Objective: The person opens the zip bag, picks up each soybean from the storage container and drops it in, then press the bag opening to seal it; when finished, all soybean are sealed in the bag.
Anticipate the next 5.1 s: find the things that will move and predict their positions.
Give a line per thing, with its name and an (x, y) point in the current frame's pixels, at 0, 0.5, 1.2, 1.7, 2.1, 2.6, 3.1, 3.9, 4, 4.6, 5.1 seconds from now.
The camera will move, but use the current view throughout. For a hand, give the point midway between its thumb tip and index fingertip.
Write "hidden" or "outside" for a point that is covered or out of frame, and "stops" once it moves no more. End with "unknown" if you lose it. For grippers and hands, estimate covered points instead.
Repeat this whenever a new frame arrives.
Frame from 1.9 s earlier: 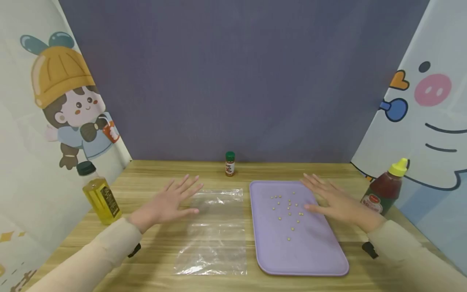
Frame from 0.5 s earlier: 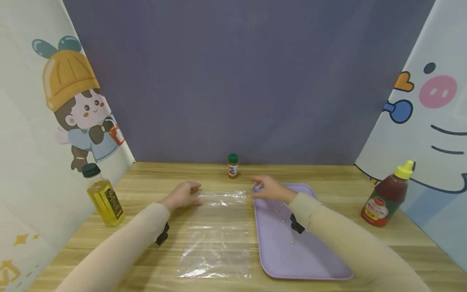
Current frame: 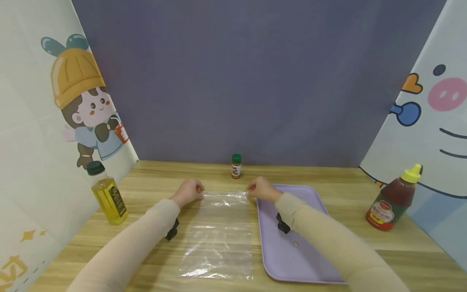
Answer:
clear plastic zip bag: (220, 233) (221, 233) (226, 225) (225, 221) (225, 223) (224, 224) (224, 225) stops
left hand: (205, 195) (204, 197) (207, 189) (206, 182) (204, 189) (205, 190) (207, 186) (227, 192) stops
right hand: (249, 195) (249, 196) (252, 187) (254, 184) (256, 190) (241, 190) (237, 190) (235, 190) stops

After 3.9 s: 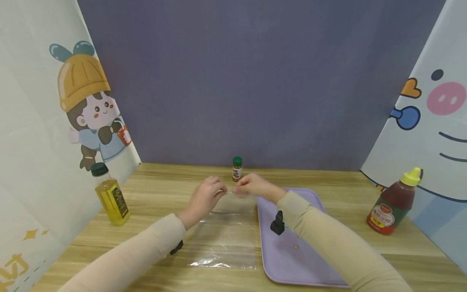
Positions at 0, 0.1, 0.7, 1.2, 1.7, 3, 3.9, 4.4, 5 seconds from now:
left hand: (228, 194) (227, 195) (229, 196) (229, 196) (233, 206) (243, 218) (234, 204) (228, 206) (220, 194)
right hand: (235, 193) (235, 193) (232, 193) (232, 194) (234, 189) (235, 185) (249, 193) stops

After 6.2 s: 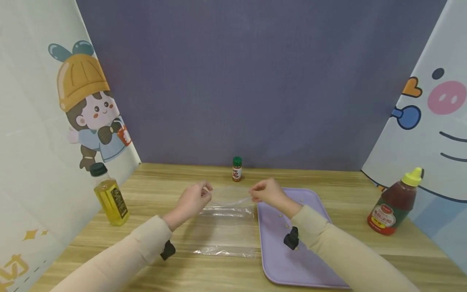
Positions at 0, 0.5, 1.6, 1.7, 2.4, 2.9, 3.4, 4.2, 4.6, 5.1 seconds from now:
small yellow soybean: hidden (279, 203) (279, 203) (279, 203) (279, 203) (277, 202) (274, 192) (233, 191) hidden hidden
left hand: (212, 195) (212, 197) (211, 202) (212, 202) (217, 201) stops
right hand: (252, 194) (269, 187) (284, 200) (284, 199) (282, 204) (281, 206) (276, 194) (236, 193) (234, 196) (250, 190)

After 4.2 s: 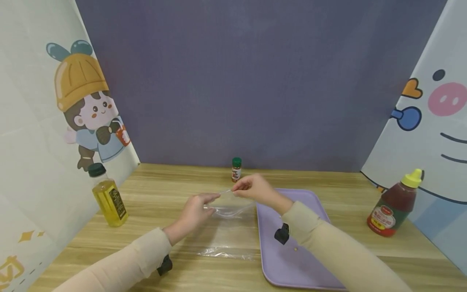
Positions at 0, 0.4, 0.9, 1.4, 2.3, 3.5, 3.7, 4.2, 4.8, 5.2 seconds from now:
small yellow soybean: (286, 204) (286, 204) (286, 204) (286, 204) (286, 203) (246, 194) (240, 194) hidden hidden hidden
right hand: (236, 194) (233, 197) (249, 191) (276, 192) (289, 206) (248, 195) (242, 196) (247, 194) (280, 196) (285, 205)

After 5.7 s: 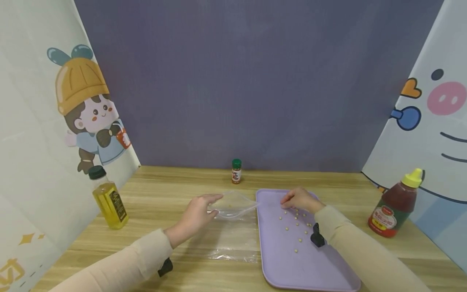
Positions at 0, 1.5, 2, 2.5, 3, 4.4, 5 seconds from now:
small yellow soybean: (282, 205) (251, 190) (231, 205) (231, 205) (231, 205) hidden hidden
right hand: (284, 207) (252, 193) (237, 200) (247, 195) (280, 188) (305, 206) (304, 201)

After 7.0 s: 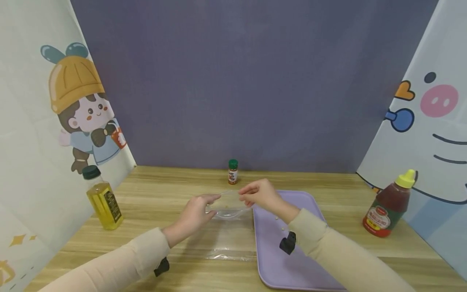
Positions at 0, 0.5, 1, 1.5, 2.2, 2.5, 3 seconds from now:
right hand: (242, 197) (266, 192) (279, 198) (285, 210) (284, 215) (284, 215) (283, 210)

